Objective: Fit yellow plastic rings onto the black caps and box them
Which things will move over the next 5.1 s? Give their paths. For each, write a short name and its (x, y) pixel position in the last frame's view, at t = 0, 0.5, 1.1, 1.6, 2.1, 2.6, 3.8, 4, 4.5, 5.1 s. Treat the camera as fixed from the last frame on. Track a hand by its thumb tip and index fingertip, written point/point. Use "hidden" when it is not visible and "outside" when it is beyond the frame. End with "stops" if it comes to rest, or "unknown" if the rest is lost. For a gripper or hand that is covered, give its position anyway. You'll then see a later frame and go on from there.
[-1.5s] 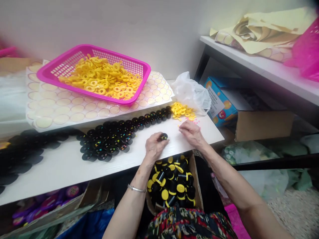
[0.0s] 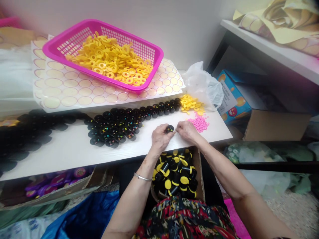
yellow plastic ring: hidden hidden hidden hidden hidden hidden (171, 129) (171, 127) (165, 124) (166, 125)
left hand: (174, 133)/(172, 129) (174, 133)/(172, 129) (173, 133)/(172, 132) (171, 133)/(172, 129) (173, 133)/(171, 129) (173, 132)/(168, 123) (164, 125)/(164, 128) (169, 124)/(169, 129) (164, 119)/(165, 123) (164, 119)/(165, 125)
right hand: (178, 129)/(177, 131) (180, 126)/(178, 128) (173, 128)/(171, 131) (172, 128)/(169, 132) (186, 113)/(186, 114) (193, 115)/(190, 118) (171, 131)/(174, 131) (171, 130)/(173, 130) (164, 119)/(163, 124) (164, 121)/(166, 124)

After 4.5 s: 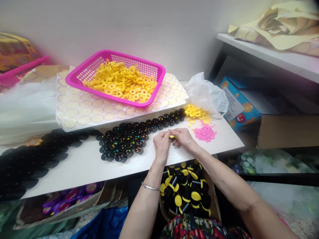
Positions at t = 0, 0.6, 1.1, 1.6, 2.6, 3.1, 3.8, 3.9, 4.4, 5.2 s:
black plastic cap: (172, 139) (172, 139) (172, 143) (182, 157) (191, 173) hidden hidden hidden hidden hidden
yellow plastic ring: (172, 136) (173, 137) (174, 141) (183, 155) (193, 172) hidden hidden hidden hidden hidden
left hand: (170, 131)/(172, 134) (170, 131)/(172, 136) (180, 146)/(176, 140) (182, 158)/(185, 152) (188, 173)/(193, 168) (166, 143)/(168, 142) (175, 123)/(175, 123) (175, 125)/(176, 124) (179, 142)/(176, 134) (179, 143)/(177, 140)
right hand: (170, 131)/(170, 135) (170, 132)/(172, 135) (178, 133)/(175, 140) (187, 167)/(178, 148) (194, 174)/(185, 163) (193, 190)/(188, 179) (200, 124)/(199, 125) (193, 123)/(195, 122) (196, 126)/(194, 127) (183, 138)/(181, 138)

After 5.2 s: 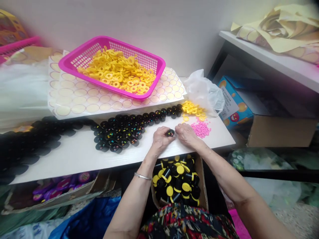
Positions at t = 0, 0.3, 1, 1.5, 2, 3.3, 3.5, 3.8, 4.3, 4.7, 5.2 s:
left hand: (174, 137)/(173, 134) (174, 137)/(173, 134) (175, 137)/(173, 135) (174, 136)/(173, 135) (174, 138)/(172, 133) (150, 138)/(153, 141) (149, 137)/(152, 140) (145, 145)/(145, 142) (153, 138)/(145, 136) (151, 137)/(147, 139) (147, 137)/(148, 139)
right hand: (179, 132)/(177, 133) (179, 132)/(176, 133) (177, 128)/(176, 130) (173, 131)/(173, 135) (174, 132)/(173, 135) (192, 140)/(191, 143) (192, 144)/(191, 147) (180, 152)/(177, 155) (181, 157)/(178, 159) (184, 155)/(182, 158) (189, 155)/(188, 158)

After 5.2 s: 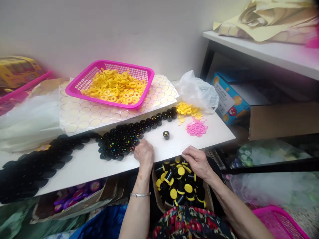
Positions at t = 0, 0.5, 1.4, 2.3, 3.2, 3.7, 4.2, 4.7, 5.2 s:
yellow plastic ring: hidden hidden hidden (176, 127) (166, 134) stops
left hand: (145, 143)/(147, 145) (162, 133)/(164, 136) (169, 136)/(164, 129) (171, 140)/(168, 134) (163, 133)/(166, 136) (164, 131)/(167, 136) (165, 132)/(168, 135) (162, 131)/(165, 138) (162, 132)/(166, 138)
right hand: (184, 155)/(183, 158) (198, 142)/(196, 141) (192, 123)/(190, 123) (175, 131)/(178, 131) (165, 137)/(165, 135) (165, 132)/(165, 136) (166, 131)/(165, 135) (163, 137)/(162, 132) (164, 136)/(162, 134)

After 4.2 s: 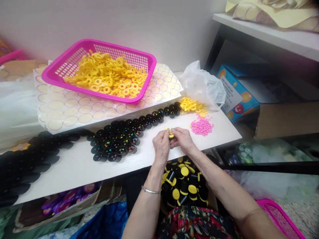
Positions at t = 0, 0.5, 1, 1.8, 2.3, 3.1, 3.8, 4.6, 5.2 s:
black plastic cap: (171, 137) (169, 135) (170, 135) (171, 135) (171, 138) (170, 136) (175, 147) (182, 162) (184, 163)
yellow plastic ring: (170, 135) (169, 133) (170, 133) (171, 133) (170, 135) (171, 133) (169, 129) (183, 159) (185, 160)
left hand: (169, 130)/(172, 133) (166, 129)/(169, 137) (167, 130)/(170, 137) (168, 132)/(171, 134) (170, 131)/(172, 132) (168, 131)/(170, 131) (169, 132)/(171, 131) (191, 169)/(189, 158) (187, 167)/(185, 163)
right hand: (171, 129)/(169, 133) (167, 136)/(166, 131) (169, 135)/(166, 132) (170, 136)/(168, 131) (171, 130)/(168, 132) (171, 130)/(171, 133) (168, 131)/(171, 133) (188, 145)/(182, 152) (183, 155)/(180, 152)

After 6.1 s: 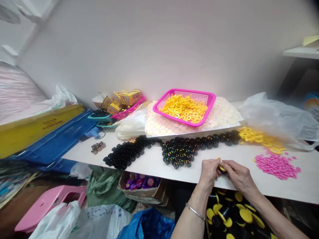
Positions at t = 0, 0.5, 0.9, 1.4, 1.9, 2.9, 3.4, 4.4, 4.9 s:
black plastic cap: (222, 171) (225, 167) (224, 166) (237, 191) (247, 206) hidden hidden hidden hidden
yellow plastic ring: (222, 168) (225, 165) (224, 164) (237, 188) (251, 205) hidden hidden hidden hidden
left hand: (220, 160)/(224, 167) (223, 158)/(224, 165) (230, 169)/(228, 164) (240, 200)/(242, 187) (257, 216)/(259, 211) (226, 171)/(227, 167) (221, 142)/(222, 142) (244, 167)/(237, 158) (242, 171)/(236, 161)
right hand: (223, 164)/(221, 166) (223, 159)/(224, 162) (225, 160)/(227, 164) (242, 173)/(236, 182) (254, 219)/(236, 193) outside/(248, 227) (301, 174)/(293, 173) outside/(313, 175) (316, 175)/(310, 176)

